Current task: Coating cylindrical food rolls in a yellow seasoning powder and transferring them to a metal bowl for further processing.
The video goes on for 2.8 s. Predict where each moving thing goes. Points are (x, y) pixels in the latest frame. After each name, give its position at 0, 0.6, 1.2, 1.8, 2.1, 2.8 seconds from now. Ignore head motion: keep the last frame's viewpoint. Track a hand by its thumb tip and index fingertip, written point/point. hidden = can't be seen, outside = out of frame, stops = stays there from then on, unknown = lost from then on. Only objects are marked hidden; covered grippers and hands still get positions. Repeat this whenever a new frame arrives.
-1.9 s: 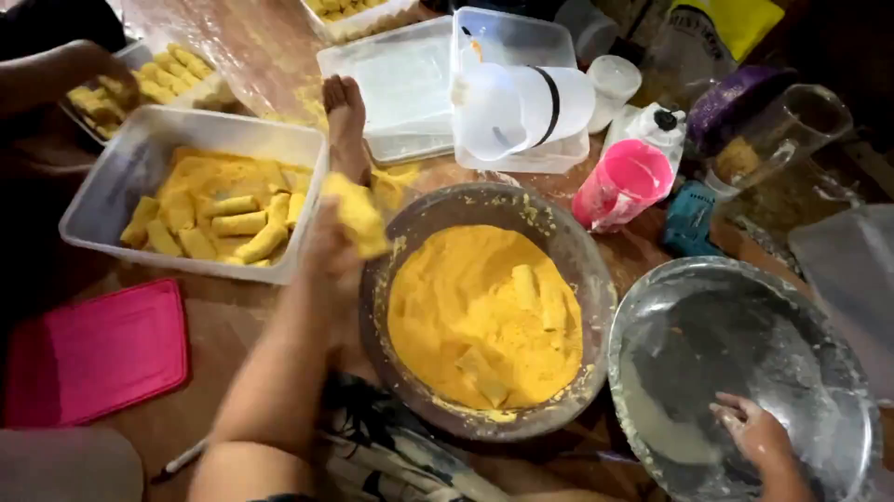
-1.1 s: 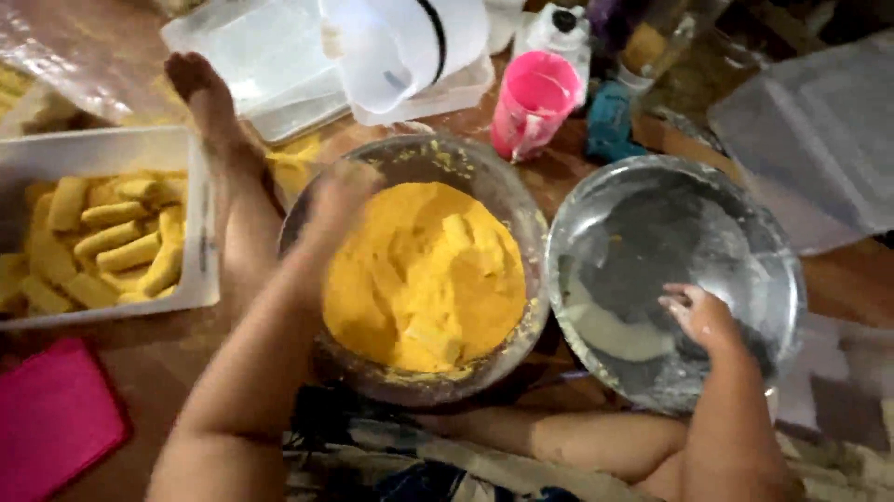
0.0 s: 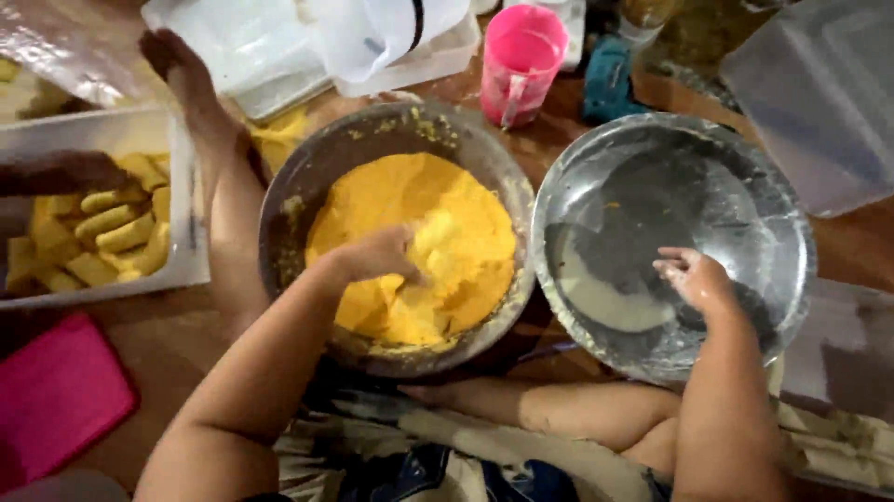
small bunch of yellow coated rolls: (416, 318) (416, 318) (419, 312) (418, 274) (413, 270) (344, 205)
left hand: (415, 279)/(422, 230) (397, 266)/(375, 281) (423, 348)/(411, 303) (408, 302)/(427, 273) (417, 292)/(425, 261) (360, 214)/(372, 208)

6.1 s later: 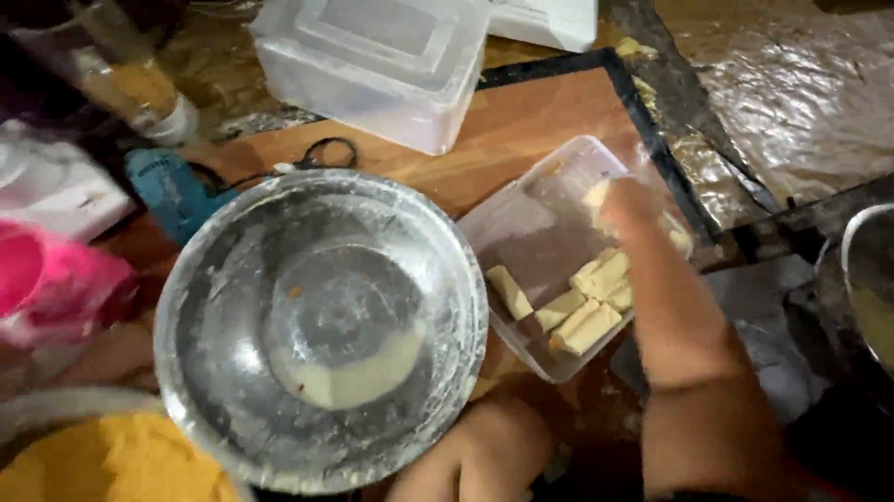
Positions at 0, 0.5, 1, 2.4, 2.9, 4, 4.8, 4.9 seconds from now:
cylindrical food roll: hidden hidden hidden hidden hidden hidden (421, 365) (392, 399)
cylindrical food roll: hidden hidden hidden hidden hidden hidden (446, 383) (417, 405)
right hand: (607, 207)/(619, 201) (375, 304)/(360, 268) (352, 295)/(329, 277) (471, 215)/(465, 197) (560, 345)/(559, 318) (576, 335)/(575, 326) (439, 344)/(436, 306) (397, 379)/(411, 327)

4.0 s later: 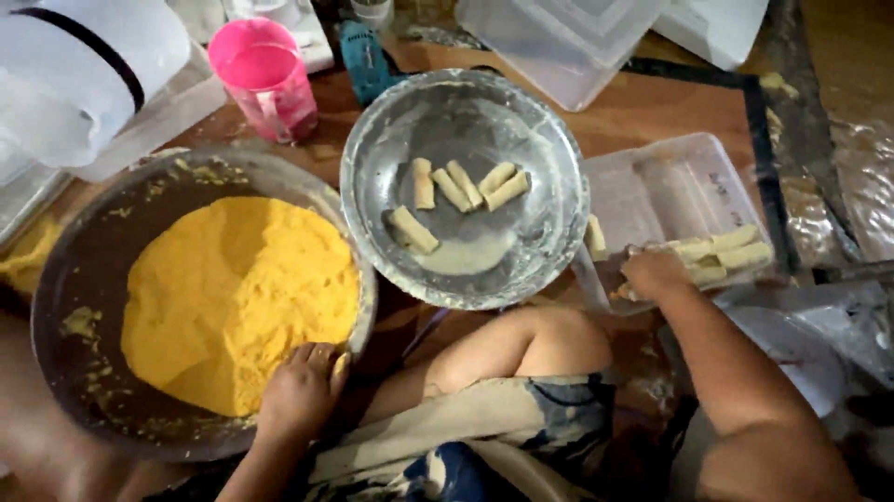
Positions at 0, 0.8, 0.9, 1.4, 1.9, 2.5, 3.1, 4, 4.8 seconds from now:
cylindrical food roll: (413, 230) (413, 230) (413, 230) (413, 230) (417, 229) (452, 205) (317, 304) (315, 305) (218, 266)
cylindrical food roll: hidden (540, 213) (498, 243) (480, 225) (481, 228) (481, 228) (481, 228) (452, 238) (321, 301)
cylindrical food roll: hidden (552, 236) (514, 255) (498, 239) (499, 229) stops
left hand: (345, 362)/(335, 351) (345, 360)/(331, 354) (342, 360)/(329, 358) (341, 358)/(328, 348) (340, 358)/(324, 358) (345, 336)/(333, 301) (314, 294)/(306, 317) (321, 327)/(294, 300) (331, 323)/(317, 301)
right hand: (636, 283)/(636, 278) (552, 211)/(555, 188) (502, 236)/(520, 208) (508, 218)/(507, 210) (449, 234)/(428, 216) (452, 164)/(429, 193) (356, 246)/(345, 239) (453, 225)/(459, 218) (379, 242)/(367, 228)

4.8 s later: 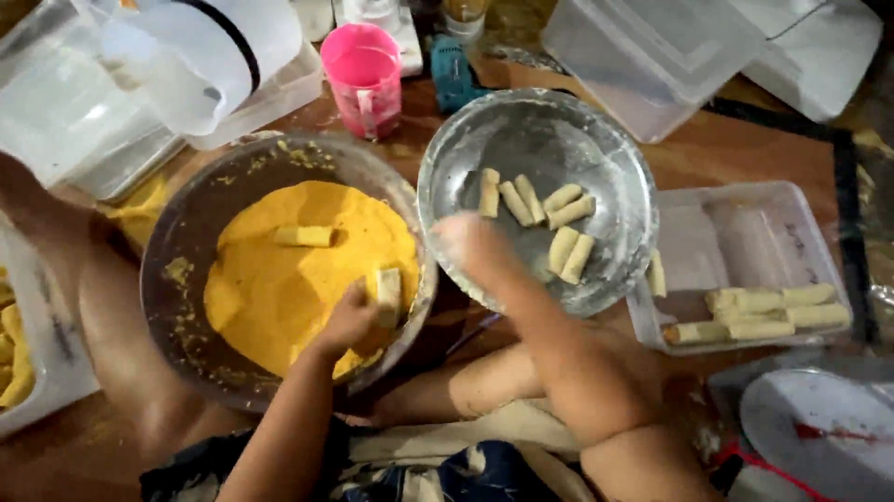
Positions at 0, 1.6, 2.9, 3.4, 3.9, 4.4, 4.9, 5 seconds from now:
cylindrical food roll: (388, 293) (341, 208) stops
cylindrical food roll: (562, 250) (372, 310) (298, 236) stops
cylindrical food roll: (577, 258) (577, 258) (505, 196) (360, 290) (367, 293) (368, 307) (337, 226) (337, 226)
cylindrical food roll: (515, 204) (515, 204) (515, 204) (515, 204) (515, 204) (515, 204) (477, 240) (468, 245)
cylindrical food roll: (529, 198) (529, 198) (529, 198) (529, 198) (529, 198) (523, 219) (510, 208) (510, 208)
left hand: (394, 315)/(383, 293) (374, 285)/(371, 286) (356, 297)/(332, 303) (376, 306)/(349, 283) (345, 270)/(353, 287) (381, 315)/(356, 289) (313, 267)/(319, 244) (324, 270)/(328, 257)
right hand: (448, 247)/(438, 233) (452, 237)/(438, 230) (495, 236)/(517, 177) (511, 205)/(519, 177) (522, 205)/(532, 192) (538, 202)/(532, 189) (501, 230)/(502, 226) (491, 235)/(488, 230)

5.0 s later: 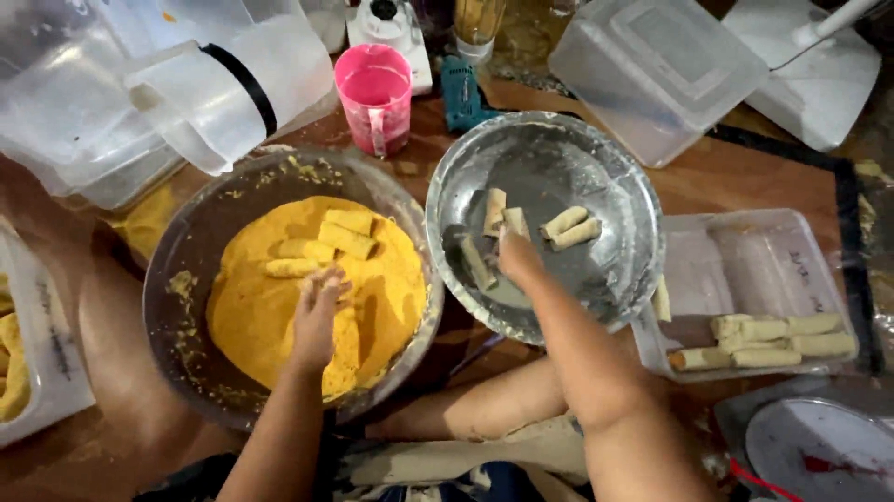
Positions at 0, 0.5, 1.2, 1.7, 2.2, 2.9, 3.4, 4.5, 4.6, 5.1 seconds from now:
cylindrical food roll: (476, 261) (484, 230) (392, 326) (374, 319) (370, 315) (276, 235) stops
cylindrical food roll: (517, 223) (517, 223) (517, 223) (513, 218) (505, 273) (401, 303) (321, 246) stops
cylindrical food roll: (576, 234) (576, 234) (576, 234) (576, 234) (576, 234) (576, 234) (562, 248) (526, 215) (480, 236) (372, 310)
cylindrical food roll: (563, 222) (563, 222) (563, 222) (563, 222) (563, 222) (563, 222) (563, 222) (563, 222) (563, 222) (548, 247)
left hand: (333, 283)/(338, 270) (399, 323)/(394, 297) (392, 309)/(374, 304) (348, 292)/(328, 296) (381, 331)/(360, 303) (363, 306)/(367, 306) (369, 298)/(357, 296) (384, 340)/(361, 330) (376, 345)/(381, 338) (386, 329)/(356, 301)
right hand: (500, 252)/(497, 246) (493, 249)/(496, 231) (428, 274)/(420, 270) (513, 232)/(525, 205) (512, 281)/(512, 267) (428, 302)/(407, 271) (565, 249)/(577, 233) (505, 238)/(534, 187) (479, 273)/(479, 217) (541, 229)/(537, 201)

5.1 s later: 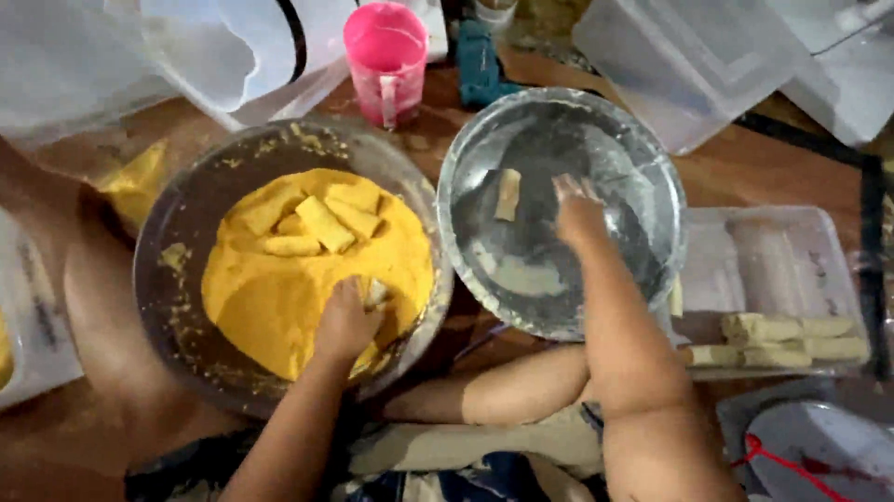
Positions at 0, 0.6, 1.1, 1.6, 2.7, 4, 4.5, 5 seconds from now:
cylindrical food roll: (374, 293) (380, 311) (386, 237) (389, 213) stops
cylindrical food roll: (563, 233) (545, 259) (531, 237) (415, 296) (391, 301) (251, 289) (251, 289) hidden
food roll with brownish end: (507, 194) (507, 194) (507, 194) (507, 194) (515, 284) (390, 290) (395, 300) (356, 294)
left hand: (389, 314)/(359, 283) (387, 335)/(376, 300) (366, 276)/(361, 260) (388, 298)/(363, 300) (397, 316)/(383, 297) (375, 295)/(358, 287) (403, 323)/(380, 282) (305, 288)/(259, 303)
right hand: (554, 214)/(552, 184) (554, 267)/(546, 249) (536, 226)/(516, 211) (439, 274)/(425, 257) (519, 292)/(518, 277) (559, 229)/(560, 221) (541, 230)/(540, 222) (532, 242)/(530, 231)

